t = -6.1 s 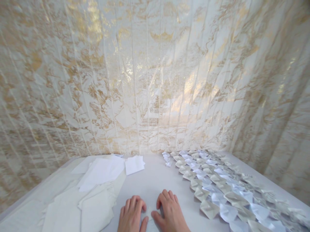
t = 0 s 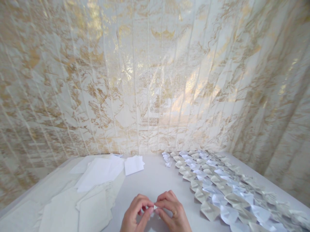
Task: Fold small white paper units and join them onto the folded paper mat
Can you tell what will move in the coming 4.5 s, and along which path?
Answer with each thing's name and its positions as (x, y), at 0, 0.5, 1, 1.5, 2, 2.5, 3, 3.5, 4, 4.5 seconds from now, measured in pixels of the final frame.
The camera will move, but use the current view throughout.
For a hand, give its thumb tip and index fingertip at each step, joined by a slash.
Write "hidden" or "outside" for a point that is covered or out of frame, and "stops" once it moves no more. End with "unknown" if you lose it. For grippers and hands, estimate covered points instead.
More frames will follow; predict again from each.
small off-white folded paper unit: (154, 209) (153, 213) (154, 214) (158, 218) (153, 205) (152, 208) (154, 208) (154, 210) (152, 212) (154, 213)
right hand: (154, 209)/(151, 210) (154, 211)/(155, 216) (157, 205)/(158, 216) (157, 205)/(158, 213) (156, 208)/(152, 201) (161, 220)/(152, 217) (159, 210)/(155, 201) (163, 207)/(157, 208) (158, 209)/(158, 214) (155, 204)/(157, 210)

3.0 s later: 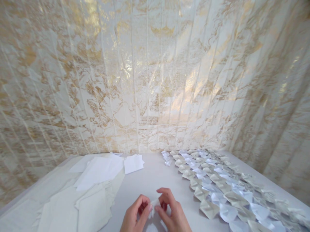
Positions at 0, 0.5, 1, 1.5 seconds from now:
left hand: (152, 203)/(149, 212) (151, 203)/(152, 202) (152, 206)/(151, 208) (150, 204)/(152, 204)
right hand: (158, 209)/(154, 199) (162, 206)/(157, 207) (158, 208)/(157, 213) (154, 203)/(156, 208)

